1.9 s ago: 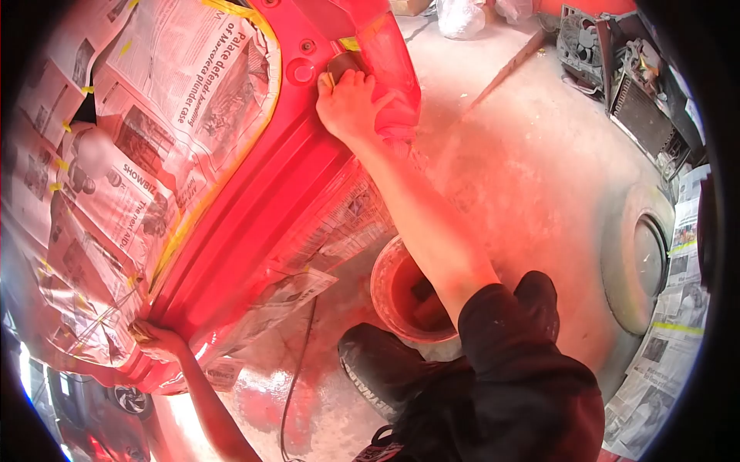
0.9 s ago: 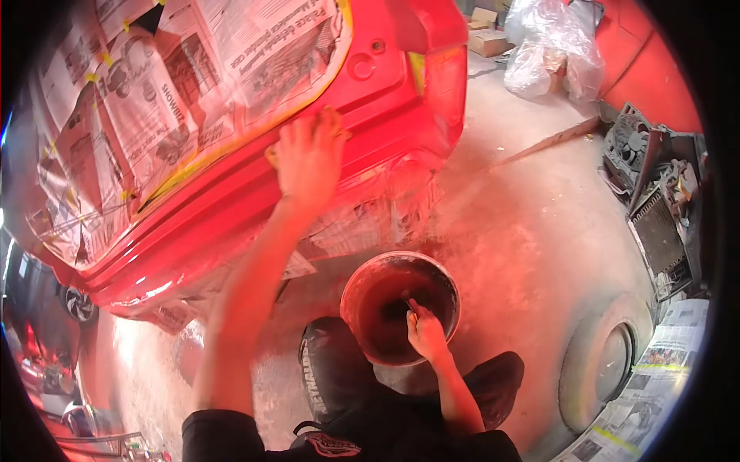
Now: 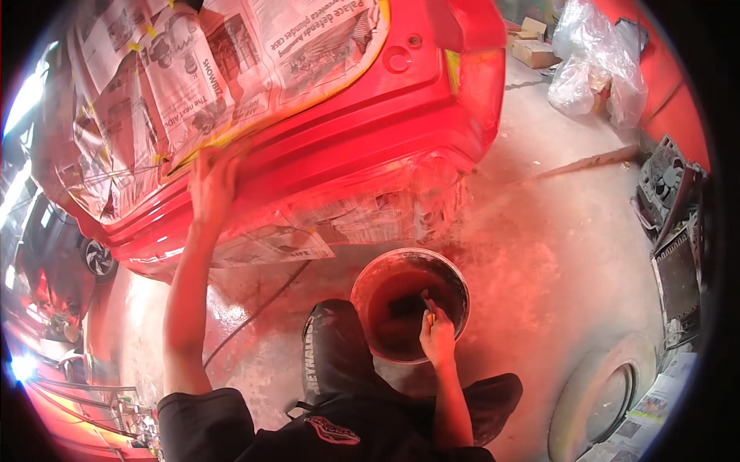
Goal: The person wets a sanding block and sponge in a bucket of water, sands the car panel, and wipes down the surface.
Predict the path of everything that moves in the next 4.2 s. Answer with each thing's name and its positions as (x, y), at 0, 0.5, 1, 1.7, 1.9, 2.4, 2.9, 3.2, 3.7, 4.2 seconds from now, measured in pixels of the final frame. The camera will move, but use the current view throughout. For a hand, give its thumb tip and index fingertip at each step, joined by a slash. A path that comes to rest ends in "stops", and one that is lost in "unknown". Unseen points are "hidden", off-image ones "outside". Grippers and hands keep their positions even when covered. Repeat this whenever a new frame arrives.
dark gray sanding pad: (429, 301) (442, 298) (442, 303) (438, 300) (437, 300) (438, 299) (432, 305) (404, 293) (407, 270) (255, 135)
yellow sponge cloth: (220, 159) hidden hidden outside (411, 52) (424, 70) (291, 140) (192, 186) (191, 190) (185, 201)
left hand: (237, 161)/(237, 147) (408, 316)/(414, 307) (399, 325)/(398, 323) (415, 14)/outside (417, 65)/(431, 37) (428, 89)/(451, 74) (285, 164)/(318, 146) (197, 205)/(210, 191) (200, 207)/(206, 192) (199, 206)/(203, 193)
right hand: (427, 314)/(430, 300) (438, 309)/(444, 296) (440, 310)/(444, 297) (438, 311)/(442, 300) (438, 311)/(442, 300) (438, 310)/(443, 298) (427, 307)/(429, 302) (400, 294)/(408, 293) (406, 270)/(411, 262) (239, 132)/(288, 133)

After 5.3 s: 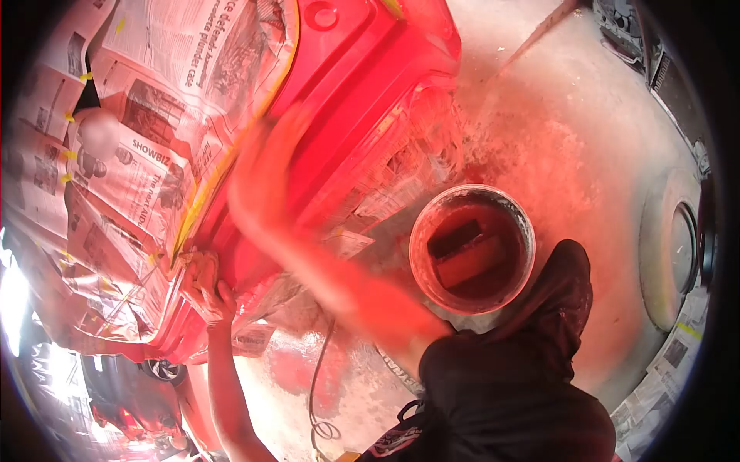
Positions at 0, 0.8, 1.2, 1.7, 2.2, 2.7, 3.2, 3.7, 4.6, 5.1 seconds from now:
dark gray sanding pad: (264, 133) (245, 153) (306, 70) (317, 68) (315, 67) (265, 115) (243, 138) (258, 124) (458, 187) (509, 230)
yellow sponge cloth: (199, 269) (199, 270) (198, 269) (196, 269) (196, 271) (196, 269) (196, 270) (197, 269) (206, 242) (341, 45)
left hand: (219, 279)/(207, 262) (216, 277)/(202, 261) (218, 279)/(203, 261) (217, 277)/(204, 260) (218, 278)/(204, 262) (218, 277)/(203, 261) (218, 278)/(203, 261) (218, 277)/(199, 261) (230, 242)/(212, 220) (369, 32)/(360, 4)
right hand: (259, 123)/(300, 105) (217, 173)/(266, 142) (261, 89)/(316, 78) (278, 84)/(325, 71) (291, 70)/(332, 63) (236, 132)/(291, 107) (216, 155)/(271, 127) (227, 143)/(283, 116) (456, 202)/(447, 172) (510, 252)/(510, 232)

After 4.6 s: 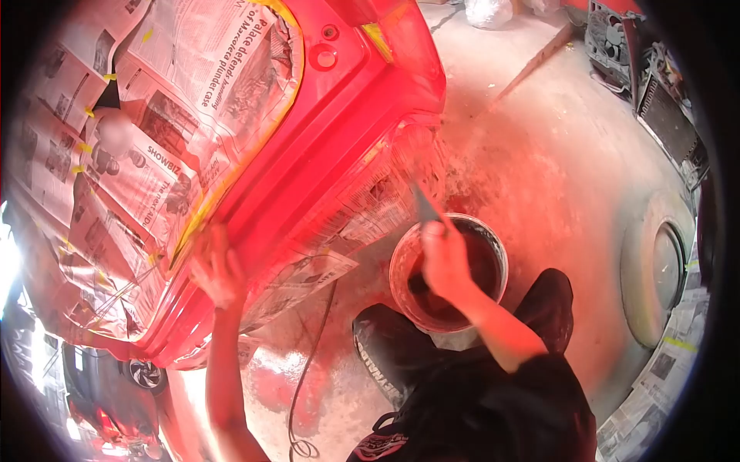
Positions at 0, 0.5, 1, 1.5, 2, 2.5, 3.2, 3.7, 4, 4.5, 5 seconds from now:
dark gray sanding pad: (427, 210) (481, 254) (481, 252) (479, 255) (478, 259) (475, 258) (477, 259) (478, 254) (487, 266) (511, 264) (498, 253)
yellow sponge cloth: (208, 245) (337, 85) (357, 85) (364, 89) (255, 205) (258, 203) (341, 102) (334, 104) stops
left hand: (229, 248)/(216, 226) (361, 75)/(355, 49) (372, 98)/(374, 70) (390, 120)/(393, 80) (286, 231)/(271, 196) (281, 222)/(276, 192) (379, 125)/(380, 87) (374, 128)/(371, 87) (370, 128)/(363, 89) stops
right hand: (424, 222)/(419, 198) (482, 274)/(483, 256) (483, 273)/(484, 257) (482, 271)/(483, 258) (479, 274)/(479, 262) (478, 270)/(478, 259) (473, 274)/(479, 262) (475, 266)/(480, 257) (486, 267)/(489, 262) (507, 279)/(515, 261) (487, 268)/(494, 260)

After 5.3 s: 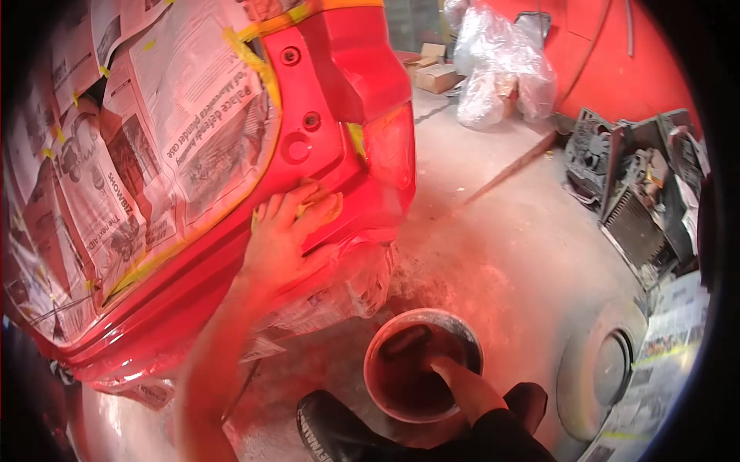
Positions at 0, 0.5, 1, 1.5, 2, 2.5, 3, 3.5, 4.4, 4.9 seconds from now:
dark gray sanding pad: hidden hidden hidden hidden (396, 209) (389, 212) (406, 205) (392, 199) (406, 199) (407, 207)
yellow sponge cloth: (303, 206) (310, 204) (313, 205) stops
right hand: (421, 363)/(420, 362) (396, 376)/(387, 379) (384, 386)/(375, 388) (396, 363)/(391, 362) (376, 225)/(393, 196) (367, 227)/(382, 197) (385, 221)/(393, 194) (377, 220)/(381, 191) (396, 207)/(394, 189) (379, 220)/(390, 193)

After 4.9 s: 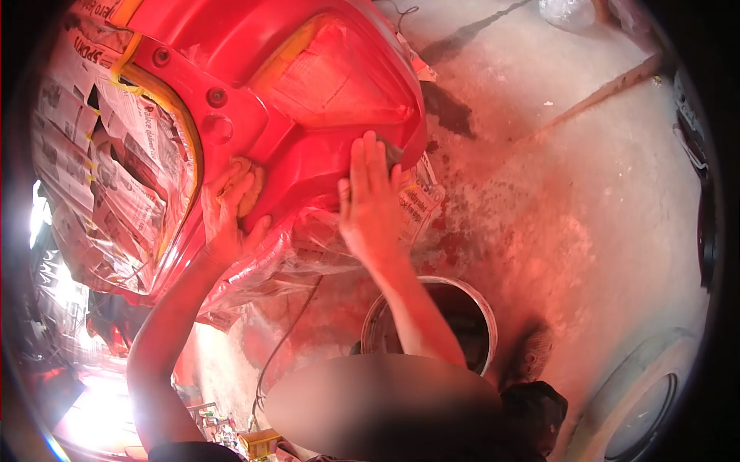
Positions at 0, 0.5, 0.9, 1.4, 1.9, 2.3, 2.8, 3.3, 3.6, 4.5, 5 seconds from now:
dark gray sanding pad: (382, 158) (321, 170) (328, 173) (373, 166) (325, 157) (362, 156) (399, 161) (376, 141) (386, 130) (380, 145) (379, 143)
right hand: (334, 183)/(348, 143) (293, 214)/(299, 167) (316, 217)/(320, 173) (322, 195)/(346, 154) (306, 199)/(322, 151) (315, 190)/(338, 146) (361, 167)/(382, 138) (349, 170)/(384, 137) (357, 157)/(391, 131) stops

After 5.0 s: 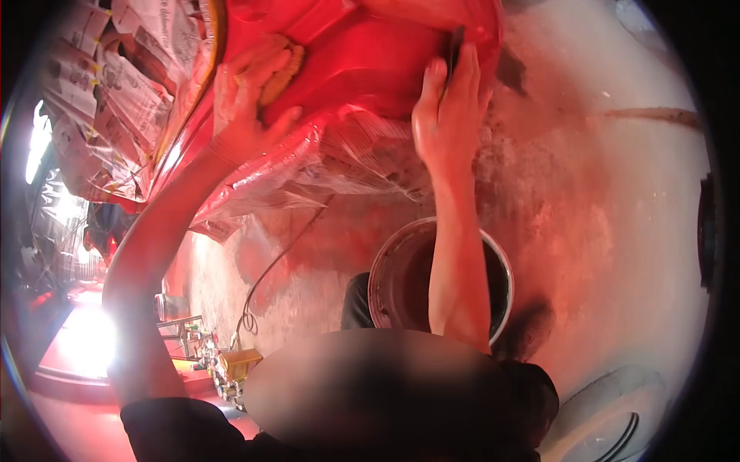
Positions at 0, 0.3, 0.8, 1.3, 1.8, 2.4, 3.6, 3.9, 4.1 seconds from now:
dark gray sanding pad: (456, 53) (460, 48) (438, 66) (456, 54) (400, 58) (423, 77) (357, 55) (355, 53) (443, 58)
right hand: (430, 64)/(469, 47) (434, 66)/(465, 51) (411, 85)/(450, 56) (409, 64)/(458, 48) (373, 84)/(428, 54) (395, 90)/(447, 71) (349, 105)/(385, 40) (350, 95)/(384, 34) (390, 91)/(428, 41)

